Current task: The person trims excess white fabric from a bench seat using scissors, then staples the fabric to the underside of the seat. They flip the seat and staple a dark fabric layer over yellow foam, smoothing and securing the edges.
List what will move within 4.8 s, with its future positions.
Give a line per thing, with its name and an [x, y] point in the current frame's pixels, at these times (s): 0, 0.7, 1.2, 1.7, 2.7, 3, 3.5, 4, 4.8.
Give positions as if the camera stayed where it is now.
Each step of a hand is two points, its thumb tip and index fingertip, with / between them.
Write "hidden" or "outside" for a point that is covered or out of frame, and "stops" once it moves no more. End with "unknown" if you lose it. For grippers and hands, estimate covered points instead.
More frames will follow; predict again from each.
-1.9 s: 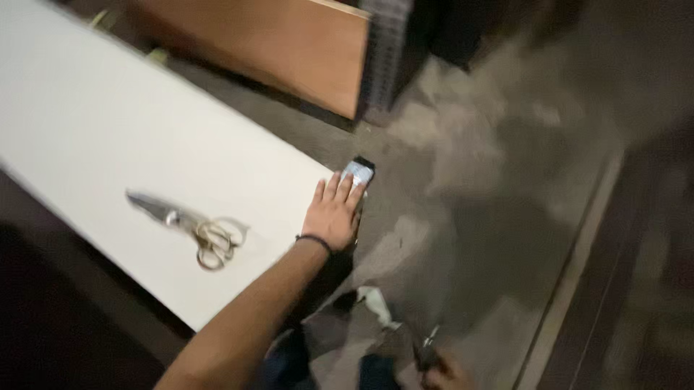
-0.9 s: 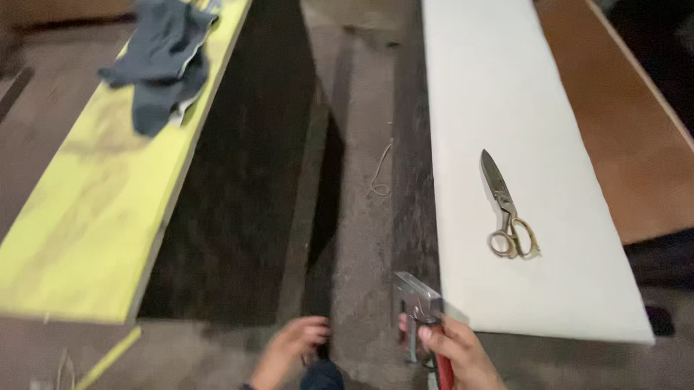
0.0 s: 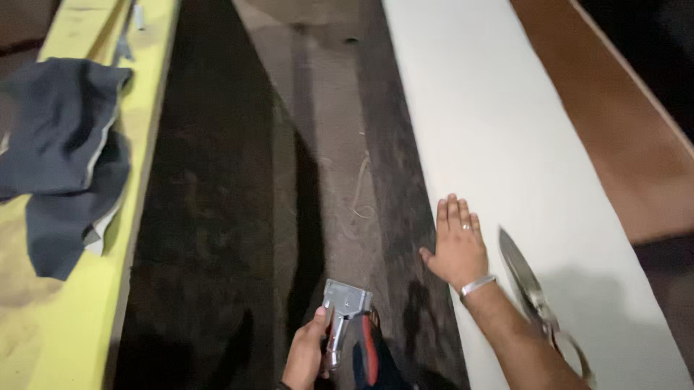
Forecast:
metal staple gun with red handle: [348, 320] [111, 264] outside outside outside outside outside outside hidden
dark grey fabric with white backing: [63, 152] [63, 152] [63, 152] [27, 123] [7, 152] outside outside [5, 179] [56, 170]
left hand: [321, 310]/[342, 327] [124, 315]/[152, 324] outside [44, 196]/[8, 211] [51, 208]/[28, 221] outside [28, 291]/outside [72, 181]/[24, 201] [127, 237]/[75, 246]
right hand: [422, 250]/[446, 199] [361, 138]/[373, 106] [122, 181]/[74, 155] [78, 143]/[75, 146] [45, 193]/[7, 191] outside [13, 44]/outside [106, 128]/[95, 117] [394, 134]/[447, 100]

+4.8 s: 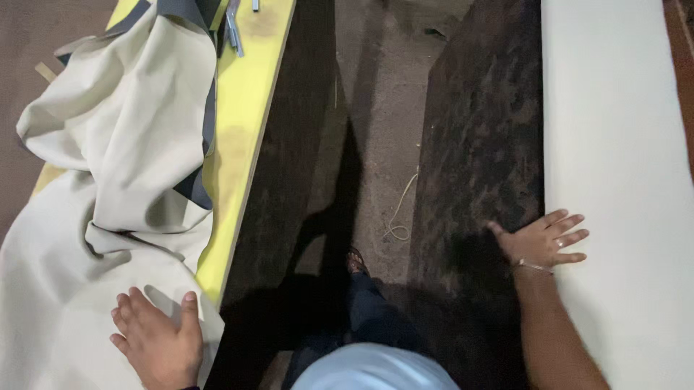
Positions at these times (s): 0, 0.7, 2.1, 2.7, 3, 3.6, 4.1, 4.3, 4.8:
dark grey fabric with white backing: [119, 195] [109, 215] outside [113, 264] [124, 234] [97, 309] stops
left hand: [189, 294]/[128, 290] [176, 259]/[135, 245] outside [208, 300]/[148, 280] [229, 250]/[177, 213] [282, 376]/[261, 336] outside/[144, 381] [200, 380]/[155, 344] outside/[154, 375]
right hand: [491, 223]/[567, 211] [431, 173]/[447, 155] outside [301, 166]/[309, 141] [416, 230]/[430, 212] [489, 276]/[553, 262] [484, 357]/[538, 337] [484, 365]/[550, 351] [348, 376]/[366, 331]

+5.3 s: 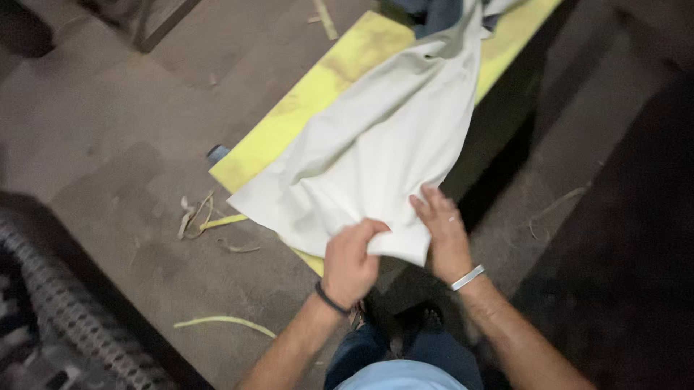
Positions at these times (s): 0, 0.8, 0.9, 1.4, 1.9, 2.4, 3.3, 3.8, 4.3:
metal staple gun with red handle: hidden [320, 129] [320, 129] [320, 129] [320, 129] [320, 129] [320, 129] [320, 129] [356, 145]
dark grey fabric with white backing: [380, 146] [433, 163] [448, 161] [424, 114] [423, 114] [420, 114] [430, 99] [431, 79] [433, 133]
left hand: [373, 248]/[385, 233] [398, 314]/[387, 295] [446, 312]/[434, 292] [324, 278]/[322, 278] [309, 262]/[302, 262] [304, 260]/[295, 250] [303, 259]/[302, 246] [308, 270]/[337, 259] [312, 269]/[343, 258]
right hand: [422, 230]/[414, 195] [517, 306]/[514, 297] [534, 303]/[533, 296] [406, 225]/[392, 222] [354, 232]/[351, 227] [342, 227]/[344, 220] [343, 232]/[345, 223] [352, 152]/[369, 149] [359, 165]/[366, 148]

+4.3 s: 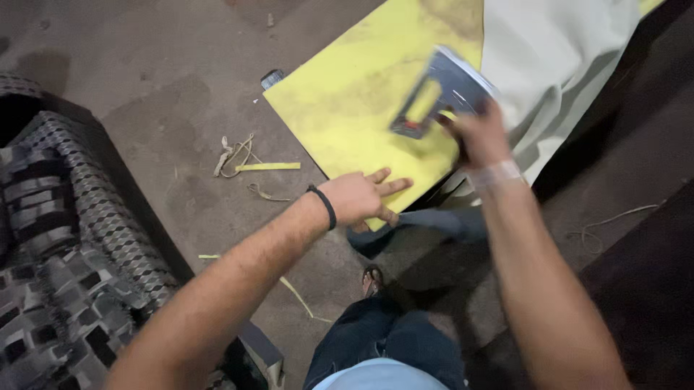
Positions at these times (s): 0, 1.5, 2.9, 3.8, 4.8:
metal staple gun with red handle: [447, 92] [389, 249] [629, 236] outside outside
dark grey fabric with white backing: [537, 97] [514, 156] outside outside outside
left hand: [357, 229]/[392, 224] [348, 226]/[389, 221] [612, 115]/[611, 102] outside outside
right hand: [440, 118]/[450, 102] [380, 271]/[374, 248] [632, 230]/[614, 221] outside outside

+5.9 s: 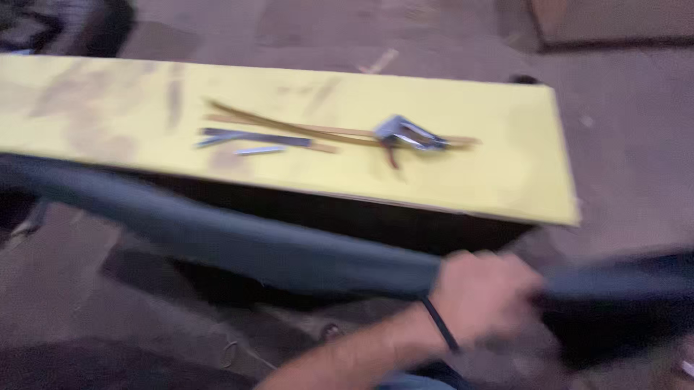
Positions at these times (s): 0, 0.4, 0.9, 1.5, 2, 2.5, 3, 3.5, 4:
metal staple gun with red handle: [406, 138] [406, 138] [406, 138] [406, 138] [402, 142] [457, 220] [506, 288] [531, 270] [528, 266]
dark grey fabric with white backing: [325, 260] [379, 257] [378, 226] [347, 224] [316, 216] [485, 261] [480, 263] [466, 264] [468, 265]
left hand: [514, 302]/[516, 287] [524, 269]/[518, 243] [549, 251]/[546, 248] [560, 251]/[555, 239] [563, 259]/[560, 249] [555, 256]/[546, 242] [554, 252]/[546, 241] [558, 250]/[547, 237] [558, 247]/[548, 236]

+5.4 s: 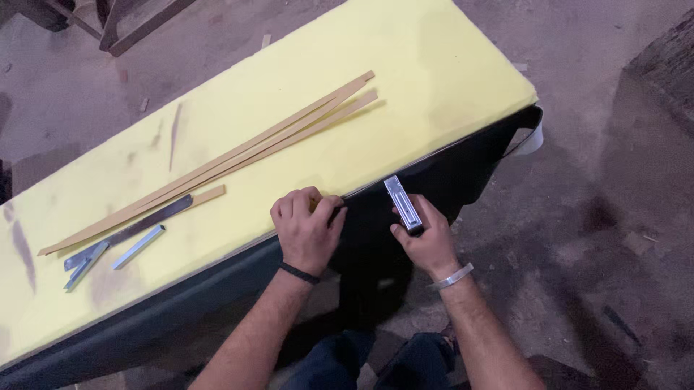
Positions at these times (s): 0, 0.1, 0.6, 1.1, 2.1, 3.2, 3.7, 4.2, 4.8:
metal staple gun with red handle: [403, 205] [403, 204] [377, 238] [355, 255] [336, 240] [197, 307] [182, 306] [136, 330] [53, 373]
dark grey fabric with white backing: [352, 233] [354, 231] [312, 240] [302, 252] [245, 277] [128, 342] [85, 364] [39, 387] outside
left hand: [341, 211]/[335, 202] [341, 210]/[335, 201] [287, 244]/[282, 239] [293, 252]/[278, 237] [212, 277]/[201, 274] [99, 322]/[89, 325] [45, 366]/[28, 361] [25, 368]/[12, 369] outside
right hand: [393, 227]/[400, 204] [395, 219]/[401, 205] [370, 267]/[370, 239] [342, 285]/[341, 259] [314, 258]/[318, 247] [184, 341]/[184, 311] [155, 341]/[154, 325] [109, 357]/[112, 343] outside/[23, 388]

